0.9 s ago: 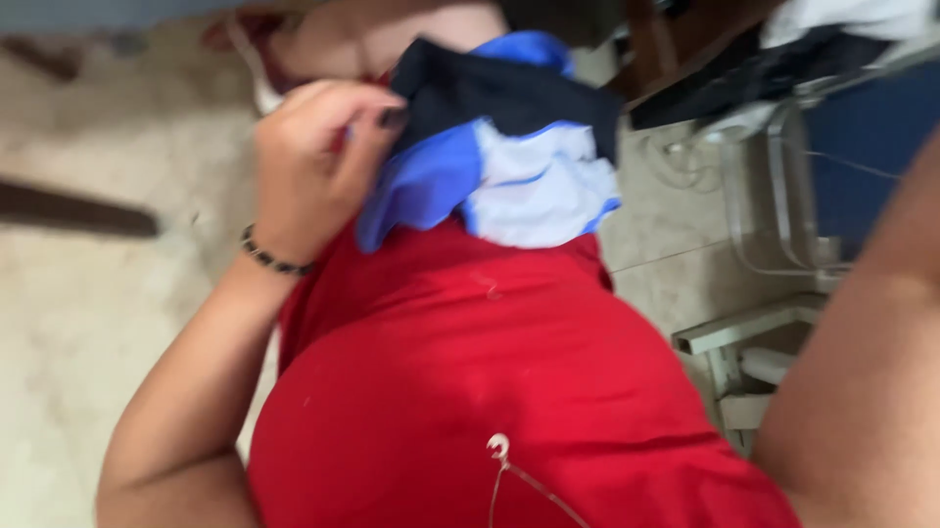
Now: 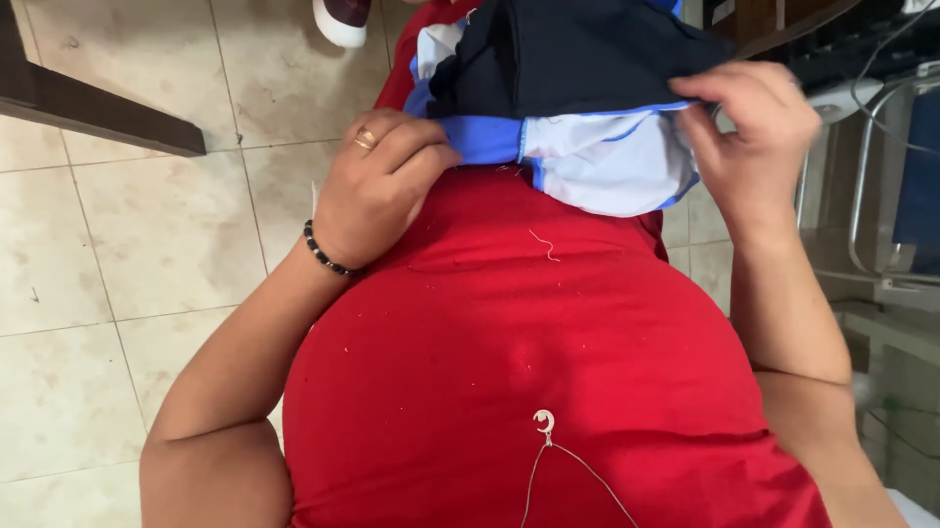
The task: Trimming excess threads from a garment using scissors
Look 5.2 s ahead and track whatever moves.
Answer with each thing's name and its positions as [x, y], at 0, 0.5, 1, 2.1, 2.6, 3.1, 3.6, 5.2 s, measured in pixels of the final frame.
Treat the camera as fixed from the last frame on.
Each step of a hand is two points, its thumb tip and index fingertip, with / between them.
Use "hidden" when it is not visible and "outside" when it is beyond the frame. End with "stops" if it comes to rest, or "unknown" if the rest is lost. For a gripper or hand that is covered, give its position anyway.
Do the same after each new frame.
blue, white and black garment: [558, 95] [564, 109] [558, 109] [552, 113] [558, 117] [545, 103] [549, 110] [576, 106]
left hand: [428, 137]/[451, 159] [445, 185]/[461, 194] [523, 100]/[528, 28] [545, 136]/[559, 144] [512, 155]/[503, 160] [544, 203]/[532, 200] [520, 159]/[513, 141] [526, 179]/[541, 156]
right hand: [691, 95]/[682, 88] [683, 151]/[683, 166] [605, 87]/[620, 49] [571, 149]/[585, 137] [576, 149]/[583, 139] [552, 166]/[561, 154] [586, 229]/[599, 198] unknown

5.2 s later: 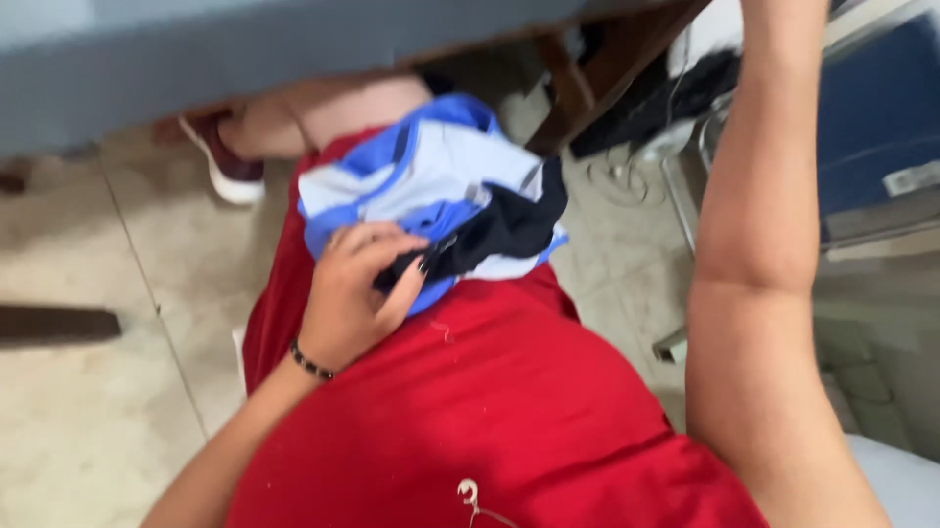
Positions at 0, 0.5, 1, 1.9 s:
blue, white and black garment: [438, 198] [426, 190] [409, 191] [419, 210]
small metal scissors: hidden hidden outside [518, 242]
left hand: [417, 265]/[423, 244] [421, 258]/[426, 241] [431, 254]/[433, 238] [429, 251]/[432, 240]

